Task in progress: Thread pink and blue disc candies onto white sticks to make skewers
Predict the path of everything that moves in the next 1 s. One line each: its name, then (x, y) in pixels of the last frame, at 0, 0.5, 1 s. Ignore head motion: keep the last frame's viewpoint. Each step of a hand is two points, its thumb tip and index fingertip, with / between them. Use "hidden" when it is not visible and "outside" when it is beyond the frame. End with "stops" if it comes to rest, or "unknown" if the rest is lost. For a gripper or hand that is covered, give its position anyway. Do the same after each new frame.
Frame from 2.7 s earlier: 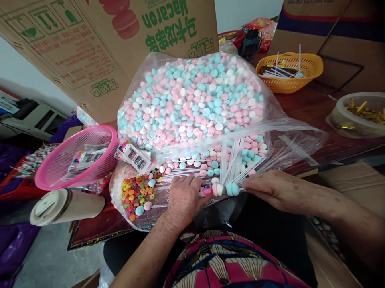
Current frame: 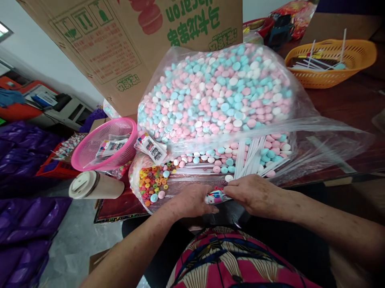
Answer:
candy skewer on white stick: (217, 196) (205, 203) (192, 210)
left hand: (218, 211)/(218, 200) (220, 201)/(217, 196) unknown
right hand: (233, 198)/(229, 202) (222, 191)/(222, 196) (202, 189)/(204, 192)

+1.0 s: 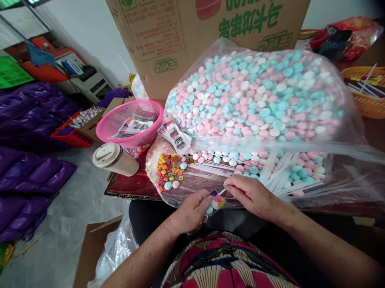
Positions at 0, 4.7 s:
right hand: (228, 187)/(227, 191) (339, 133)/(341, 131)

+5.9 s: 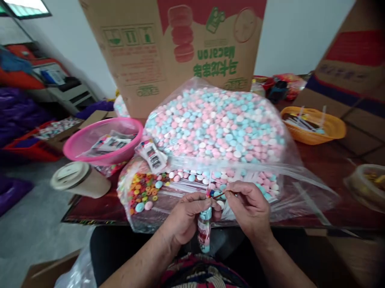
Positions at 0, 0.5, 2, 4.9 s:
candy skewer on white stick: (205, 222) (172, 231) (168, 232) hidden
small printed clear wrapper: (205, 230) (171, 237) (167, 239) hidden
gold twist tie: (221, 194) (187, 201) (174, 212) hidden
left hand: (213, 201)/(213, 204) (179, 206)/(182, 210) (173, 208)/(170, 196) (85, 264)/(104, 259)
right hand: (230, 192)/(231, 192) (195, 204)/(192, 207) (179, 212)/(180, 221) (200, 183)/(200, 185)

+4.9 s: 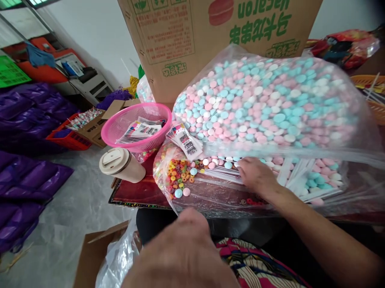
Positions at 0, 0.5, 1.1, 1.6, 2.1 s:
bunch of white sticks: (296, 175) (296, 175) (304, 168) (293, 162) (276, 175)
left hand: (177, 252)/(185, 246) (214, 209)/(212, 201) (308, 194)/(290, 161) (287, 176)/(283, 153) (258, 176)/(255, 159)
right hand: (241, 170)/(239, 172) (239, 173)/(236, 171) outside outside (357, 198)/(361, 201)

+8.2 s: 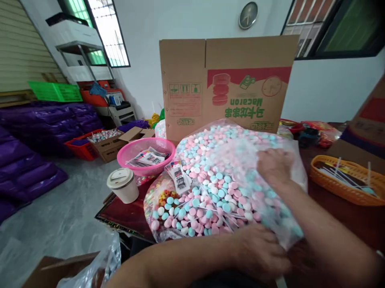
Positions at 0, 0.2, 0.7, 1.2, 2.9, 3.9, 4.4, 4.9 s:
large clear bag of disc candies: (232, 176) (229, 179) (220, 178) (223, 179) (250, 162) (258, 167) (261, 170) (266, 171)
stack of printed wrappers: (179, 178) (172, 171) (181, 176) stops
left hand: (285, 265)/(277, 255) (197, 165)/(195, 166) (213, 188)/(212, 183) (205, 171)/(200, 161) unknown
right hand: (261, 160)/(256, 161) (284, 161)/(277, 158) (220, 154)/(219, 156) (227, 137)/(229, 137) (250, 220)/(258, 203) unknown

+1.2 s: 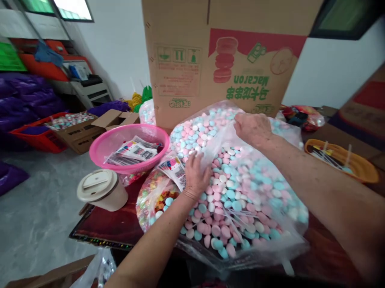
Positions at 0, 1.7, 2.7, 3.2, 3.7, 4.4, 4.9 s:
large clear bag of disc candies: (235, 176) (280, 158) (285, 163) (288, 166) (293, 167) (297, 156) (328, 136)
blue disc candy: (347, 170) (347, 170) (347, 170) (347, 170) (347, 170) (347, 170) (348, 162)
right hand: (236, 123)/(236, 123) (257, 214)/(264, 195) unknown

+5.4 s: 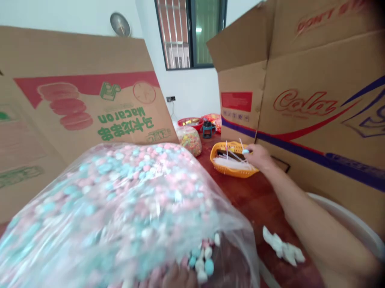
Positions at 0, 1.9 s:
large clear bag of disc candies: (129, 212) outside
left hand: (191, 276)/(203, 264) outside/(258, 254)
right hand: (242, 160)/(243, 160) (309, 235)/(308, 223)

